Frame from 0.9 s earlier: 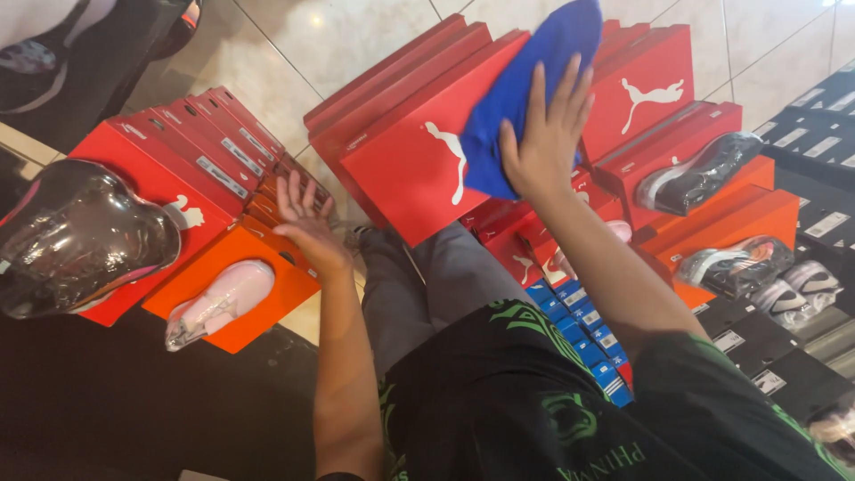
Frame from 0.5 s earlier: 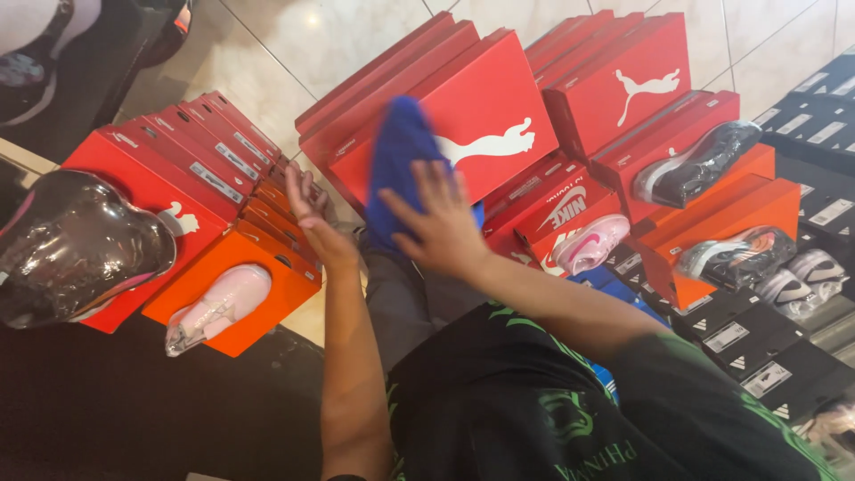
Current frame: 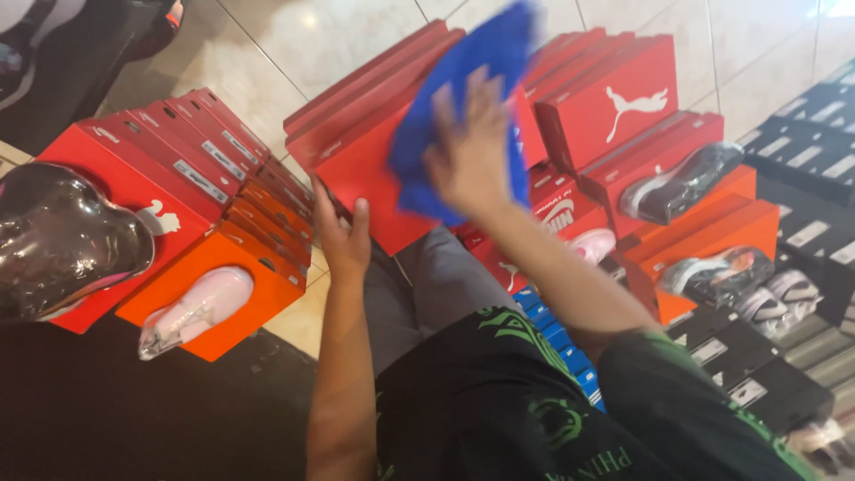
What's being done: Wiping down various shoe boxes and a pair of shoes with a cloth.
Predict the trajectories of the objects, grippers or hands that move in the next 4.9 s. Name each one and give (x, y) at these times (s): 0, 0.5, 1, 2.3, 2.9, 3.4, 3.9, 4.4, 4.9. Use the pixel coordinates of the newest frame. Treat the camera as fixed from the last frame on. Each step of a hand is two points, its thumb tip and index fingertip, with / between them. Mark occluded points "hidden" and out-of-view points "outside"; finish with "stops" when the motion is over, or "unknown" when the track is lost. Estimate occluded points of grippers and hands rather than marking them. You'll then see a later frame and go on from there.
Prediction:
blue cleaning cloth: (461, 114) (427, 123) (384, 148) (348, 178) (376, 157) (443, 108) (374, 174) (365, 184) (392, 170)
left hand: (354, 201)/(310, 178) (344, 206)/(305, 188) (336, 204)/(297, 195) (332, 212)/(300, 202) (331, 206)/(292, 196) (323, 202)/(290, 187) (330, 214)/(291, 194) (285, 238)/(285, 185) (276, 218)/(281, 182)
right hand: (427, 152)/(440, 97) (389, 127)/(400, 89) (324, 152)/(343, 138) (274, 195)/(305, 183) (308, 154)/(348, 165) (412, 82)/(443, 85) (326, 190)/(318, 159) (348, 221)/(323, 185) (372, 211)/(347, 177)

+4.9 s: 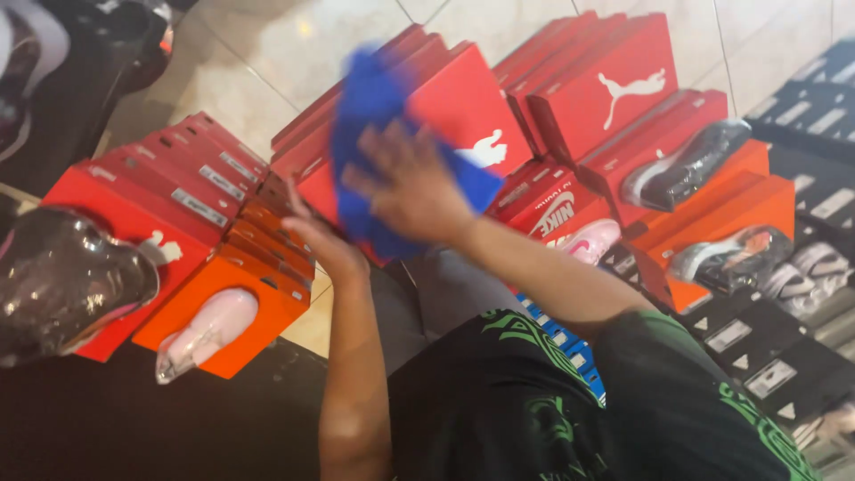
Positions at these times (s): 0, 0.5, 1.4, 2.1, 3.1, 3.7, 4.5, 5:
blue cleaning cloth: (394, 158) (467, 119) (398, 239) (392, 239) (415, 323) (301, 267) (302, 249) (302, 189)
left hand: (282, 216)/(284, 180) (334, 180)/(291, 175) (336, 176)/(291, 178) (325, 188)/(275, 195) (308, 276)/(271, 244) (338, 287)/(297, 268) (325, 249)/(321, 228) (346, 192)/(341, 183)
right hand: (378, 201)/(350, 169) (460, 77)/(474, 44) (418, 217)/(437, 201) (411, 224)/(435, 213) (438, 325)/(421, 301) (393, 244)/(418, 191) (396, 232)/(420, 183) (390, 236)/(415, 186)

